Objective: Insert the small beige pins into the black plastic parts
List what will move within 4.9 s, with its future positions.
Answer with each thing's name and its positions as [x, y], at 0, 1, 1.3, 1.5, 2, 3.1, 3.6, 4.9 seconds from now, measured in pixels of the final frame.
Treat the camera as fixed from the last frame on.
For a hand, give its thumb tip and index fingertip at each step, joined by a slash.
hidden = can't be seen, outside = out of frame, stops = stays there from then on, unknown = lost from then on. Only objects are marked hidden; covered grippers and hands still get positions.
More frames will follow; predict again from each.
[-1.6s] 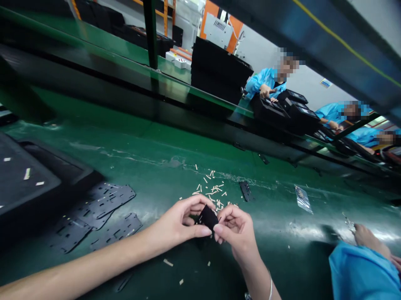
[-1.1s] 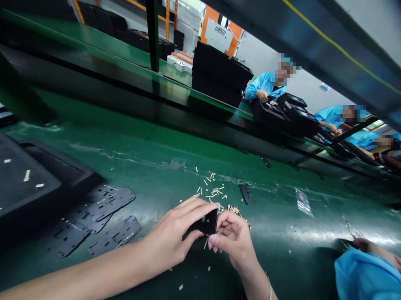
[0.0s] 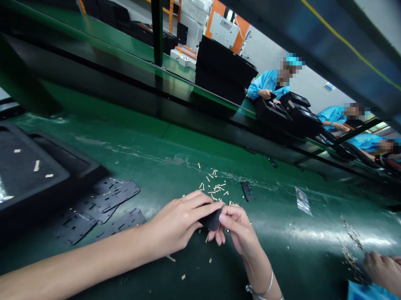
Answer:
black plastic plate: [212, 219] [200, 146] stops
left hand: [200, 217]/[223, 204] [193, 159]/[193, 157] [201, 185]/[204, 187] [200, 188]/[204, 189] [209, 200]/[203, 209] [207, 207]/[209, 216] [204, 209]/[206, 220] [202, 208]/[207, 216]
right hand: [219, 214]/[215, 225] [218, 205]/[214, 205] [219, 202]/[217, 204] [218, 202]/[216, 204] [212, 211]/[207, 209] [215, 208]/[212, 207] [214, 211]/[209, 213] [212, 213]/[206, 212]

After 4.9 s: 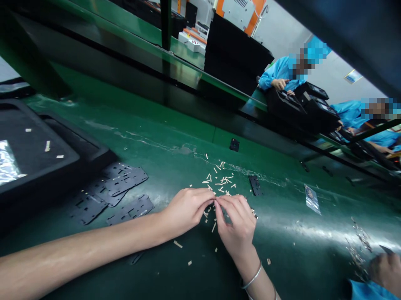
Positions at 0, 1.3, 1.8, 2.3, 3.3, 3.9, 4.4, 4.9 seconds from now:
black plastic plate: [127, 179] [127, 179] [136, 173] [219, 210] [211, 213] [211, 214] [210, 214] [212, 223]
small beige pin: [216, 197] [220, 206] [223, 202] [232, 196] [222, 203] [222, 204] [221, 202] [225, 214]
left hand: [211, 199]/[215, 207] [215, 200]/[210, 209] [127, 180]/[141, 170] [223, 205]/[214, 200] [218, 208]/[212, 206] [218, 210]/[213, 207] [218, 209]/[212, 207] [221, 217]/[213, 211]
right hand: [220, 205]/[214, 203] [226, 208]/[225, 211] [228, 205]/[226, 208] [232, 199]/[232, 204] [224, 204]/[224, 207] [222, 203]/[224, 207] [222, 202]/[224, 204] [223, 215]/[227, 213]

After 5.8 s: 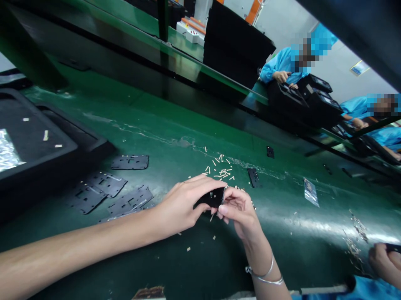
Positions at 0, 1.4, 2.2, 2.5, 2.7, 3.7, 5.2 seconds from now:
black plastic plate: [212, 198] [214, 202] [201, 173] [210, 125] [244, 137] stops
left hand: [207, 202]/[228, 190] [208, 207]/[221, 186] [206, 168]/[208, 173] [208, 123]/[202, 131] [203, 124]/[197, 125] [217, 186]/[212, 193] [213, 184]/[214, 191]
right hand: [219, 208]/[222, 207] [223, 198]/[228, 206] [234, 183]/[230, 192] [228, 188]/[227, 196] [224, 195]/[221, 197] [213, 193]/[214, 187] [234, 188]/[229, 184]

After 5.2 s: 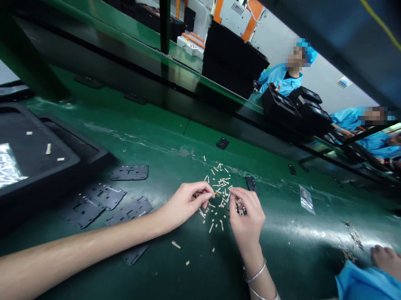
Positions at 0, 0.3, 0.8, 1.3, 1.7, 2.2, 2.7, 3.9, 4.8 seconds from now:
black plastic plate: [130, 172] [130, 172] [130, 172] [130, 172] [134, 167] [202, 209] [209, 212] [208, 213] [208, 215]
small beige pin: [217, 193] [214, 199] [224, 193] [215, 207] [215, 207] [224, 197] [221, 204] stops
left hand: [213, 194]/[214, 201] [210, 200]/[214, 207] [215, 195]/[210, 201] [211, 196]/[206, 207] [121, 172]/[145, 166] [211, 199]/[207, 194] [217, 209]/[206, 206] [214, 210]/[207, 206] [215, 212]/[207, 203]
right hand: [233, 198]/[228, 194] [219, 205]/[213, 204] [229, 201]/[223, 198] [220, 210]/[218, 211] [221, 209]/[219, 213] [225, 201]/[226, 203] [222, 204]/[224, 207] stops

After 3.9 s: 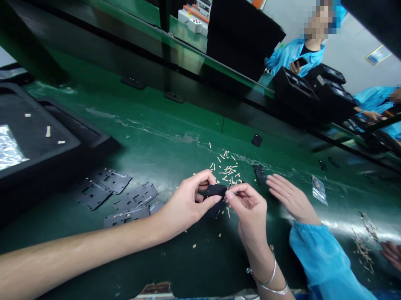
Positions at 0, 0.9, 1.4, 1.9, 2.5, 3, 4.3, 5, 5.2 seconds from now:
black plastic plate: [214, 200] [214, 202] [219, 206] [225, 218] [223, 203] [220, 198] [241, 119] stops
left hand: [220, 197]/[214, 193] [222, 199]/[213, 190] [225, 199]/[213, 188] [228, 209]/[219, 195] [216, 203]/[237, 182] [222, 207]/[232, 176] [214, 148]/[217, 143] [222, 189]/[219, 195] [223, 189]/[220, 199]
right hand: [227, 192]/[229, 194] [228, 192]/[230, 194] [235, 190]/[232, 192] [229, 203]/[232, 202] [225, 207]/[229, 206] [225, 200]/[227, 202] [234, 195]/[230, 195] [223, 188]/[223, 193] [226, 189]/[225, 193]

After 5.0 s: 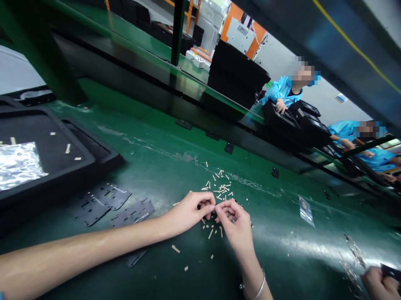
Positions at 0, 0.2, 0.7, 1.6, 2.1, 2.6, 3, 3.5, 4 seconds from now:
small beige pin: [216, 207] [216, 207] [213, 199] [219, 198] [217, 202] [219, 207] [214, 203] [214, 204] [228, 198]
left hand: [216, 207]/[213, 214] [217, 208]/[213, 217] [216, 201]/[214, 208] [218, 198]/[215, 211] [215, 203]/[217, 210] [213, 205]/[214, 214] [213, 202]/[215, 210] [209, 205]/[213, 212] [217, 205]/[214, 210]
right hand: [217, 207]/[217, 211] [220, 207]/[219, 212] [228, 207]/[229, 214] [225, 209]/[221, 208] [222, 211]/[218, 206] [226, 209]/[223, 208] [220, 211]/[216, 206] [216, 211]/[213, 209] [233, 206]/[227, 202]

